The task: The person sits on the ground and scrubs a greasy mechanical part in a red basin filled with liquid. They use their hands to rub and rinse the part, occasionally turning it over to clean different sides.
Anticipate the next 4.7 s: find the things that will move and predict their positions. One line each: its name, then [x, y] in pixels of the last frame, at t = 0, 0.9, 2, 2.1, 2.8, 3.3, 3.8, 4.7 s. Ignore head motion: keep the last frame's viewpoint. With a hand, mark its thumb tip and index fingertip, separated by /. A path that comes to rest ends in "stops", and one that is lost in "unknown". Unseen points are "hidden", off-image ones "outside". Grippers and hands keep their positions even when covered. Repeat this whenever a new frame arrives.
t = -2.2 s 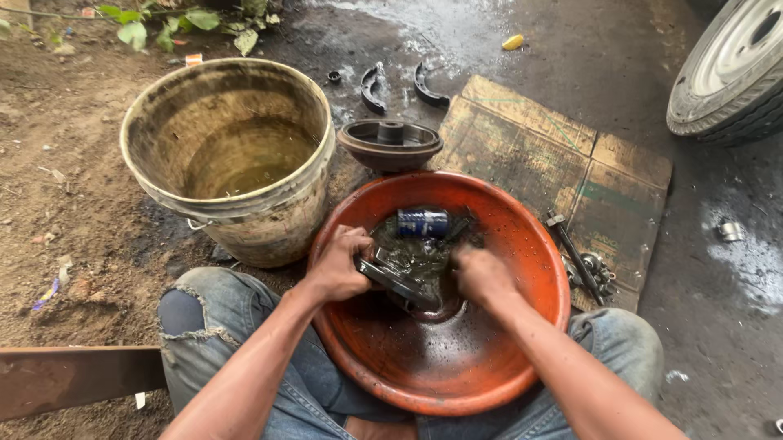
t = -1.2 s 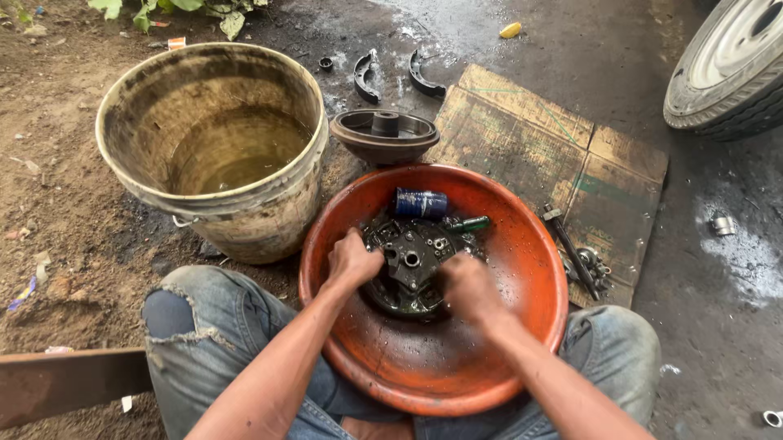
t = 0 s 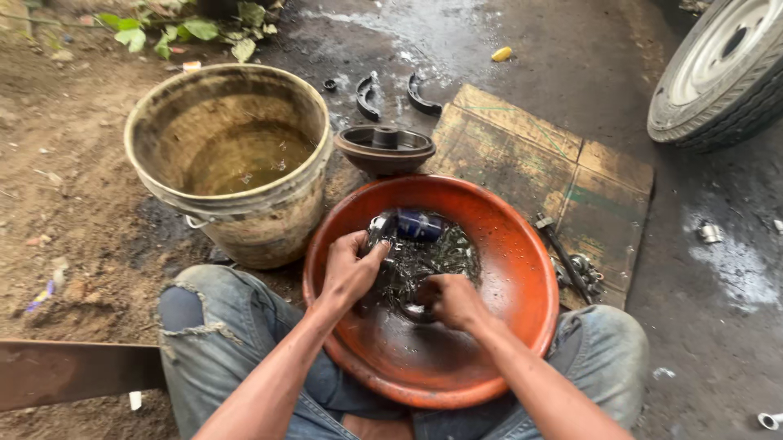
round black metal brake backing plate: [389, 263] [367, 255] [380, 257] [380, 257] [370, 258] [364, 258] [359, 260] [357, 261]
left hand: [384, 245]/[377, 258] [369, 228]/[352, 214] [381, 236]/[374, 221] [382, 235]/[376, 220] [364, 220]/[363, 211] [353, 224]/[347, 213] stops
right hand: [441, 297]/[421, 284] [431, 283]/[425, 269] [399, 230]/[399, 226] [398, 231]/[400, 227] [381, 307]/[372, 293] [364, 300]/[367, 292] [359, 286]/[369, 288] [362, 290]/[355, 281]

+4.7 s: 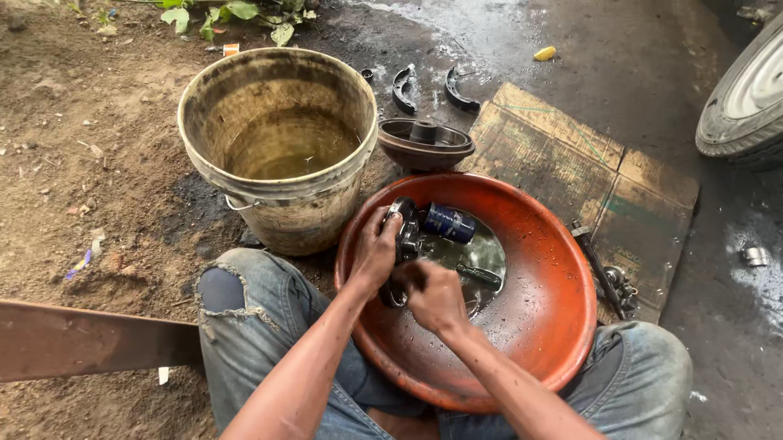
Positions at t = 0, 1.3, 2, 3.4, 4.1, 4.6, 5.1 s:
round black metal brake backing plate: [401, 251] [400, 250] [402, 248] [419, 288] [422, 279] [424, 275] [430, 266]
left hand: [396, 216]/[395, 204] [407, 222]/[385, 199] [400, 222]/[383, 197] [403, 251]/[382, 239] [407, 245]/[386, 230] [412, 248]/[402, 241] [415, 252]/[413, 244]
right hand: [406, 280]/[399, 271] [478, 252]/[469, 250] [425, 271]/[426, 267] [442, 263]/[434, 249] [434, 278]/[426, 272] [447, 279]/[434, 271] [450, 276]/[436, 266]

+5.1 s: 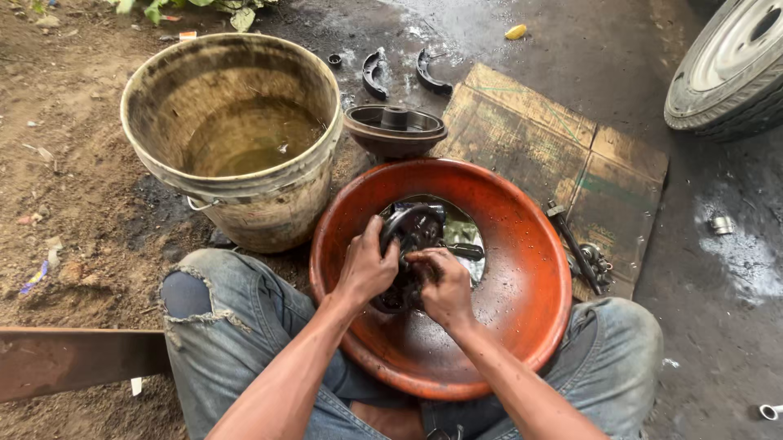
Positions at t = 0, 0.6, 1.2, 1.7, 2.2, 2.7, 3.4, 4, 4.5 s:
left hand: [391, 244]/[389, 236] [400, 241]/[392, 229] [402, 250]/[399, 234] [396, 246]/[391, 238] [376, 238]/[351, 218] [378, 235]/[364, 224] [376, 235]/[352, 215] [380, 239]/[360, 221] [380, 239]/[364, 224]
right hand: [428, 266]/[413, 256] [421, 265]/[423, 255] [442, 253]/[439, 241] [447, 256]/[436, 251] [464, 263]/[452, 249] [427, 299]/[414, 288] [411, 277]/[409, 271] [413, 247]/[404, 230] [412, 268]/[395, 262]

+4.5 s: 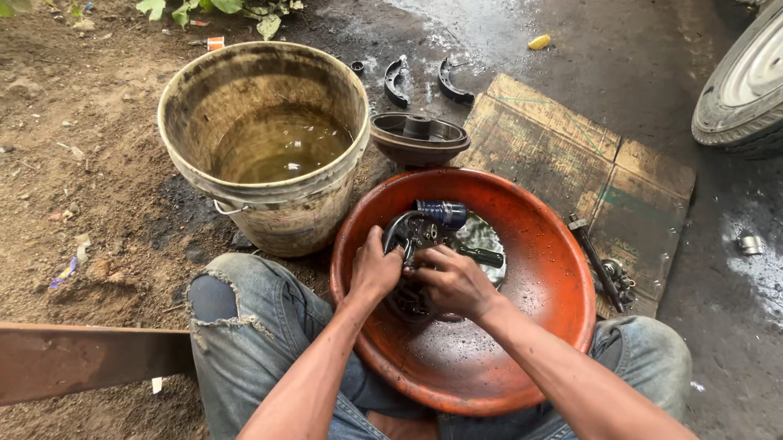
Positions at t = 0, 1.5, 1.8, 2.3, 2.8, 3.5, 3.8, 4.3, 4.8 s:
round black metal brake backing plate: [414, 262] [419, 270] [425, 271] [431, 269] [430, 275] [426, 273] [425, 271] [424, 273] [431, 271]
left hand: [399, 248]/[382, 232] [413, 267]/[398, 244] [419, 267]/[396, 228] [408, 270]/[402, 235] [401, 286]/[406, 249] [400, 270]/[402, 221] [396, 270]/[400, 226] [399, 272]/[402, 232] [412, 277]/[416, 238]
right hand: [431, 279]/[414, 272] [443, 230]/[432, 224] [456, 239]/[447, 228] [492, 255]/[474, 247] [493, 266]/[486, 255] [466, 258]/[462, 252] [452, 258]/[455, 254] [455, 243]/[457, 239] [460, 248]/[464, 237]

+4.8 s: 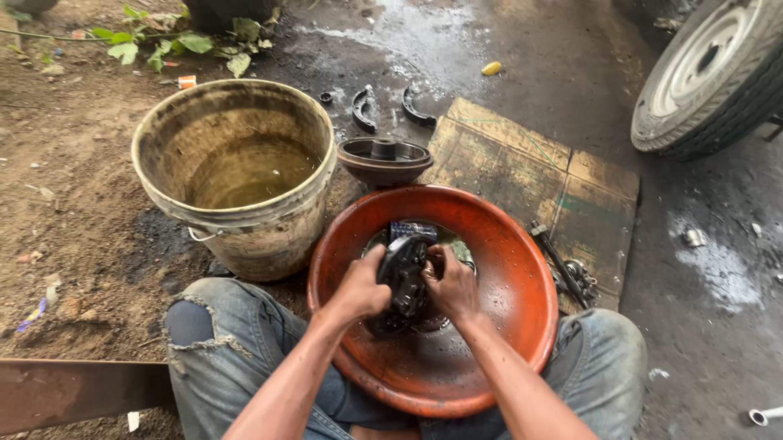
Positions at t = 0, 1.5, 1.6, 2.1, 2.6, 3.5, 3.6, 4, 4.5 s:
left hand: [383, 290]/[386, 253] [383, 262]/[381, 269] [387, 260]/[380, 264] [383, 283]/[349, 275] [383, 285]/[335, 271] stops
right hand: [429, 260]/[432, 249] [461, 282]/[455, 276] [457, 290]/[451, 280] [397, 328]/[387, 325] [416, 333]/[404, 324] [409, 327]/[404, 323] [391, 326]/[390, 321] [403, 336]/[394, 329] [405, 327]/[395, 321]

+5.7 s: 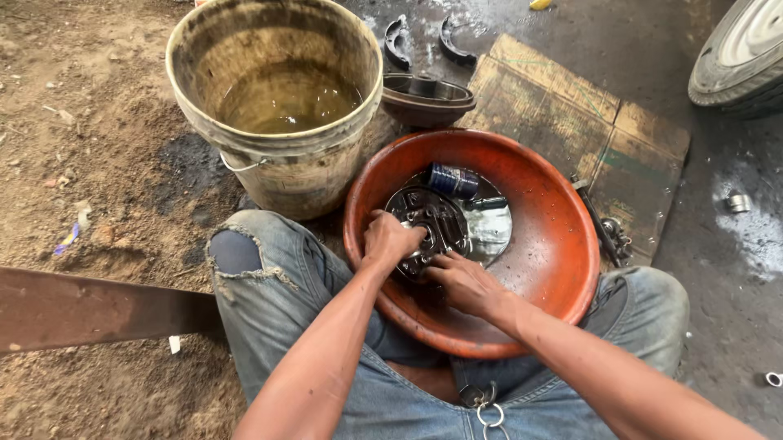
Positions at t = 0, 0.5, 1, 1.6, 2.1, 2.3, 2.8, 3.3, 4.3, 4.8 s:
right hand: [450, 287]/[426, 278] [500, 231]/[488, 217] [446, 272]/[429, 263] [440, 282]/[430, 273] [431, 281]/[418, 274] [443, 268]/[429, 267] [428, 294]/[419, 265] [438, 300]/[413, 263] [415, 300]/[400, 264] [434, 288]/[418, 274]

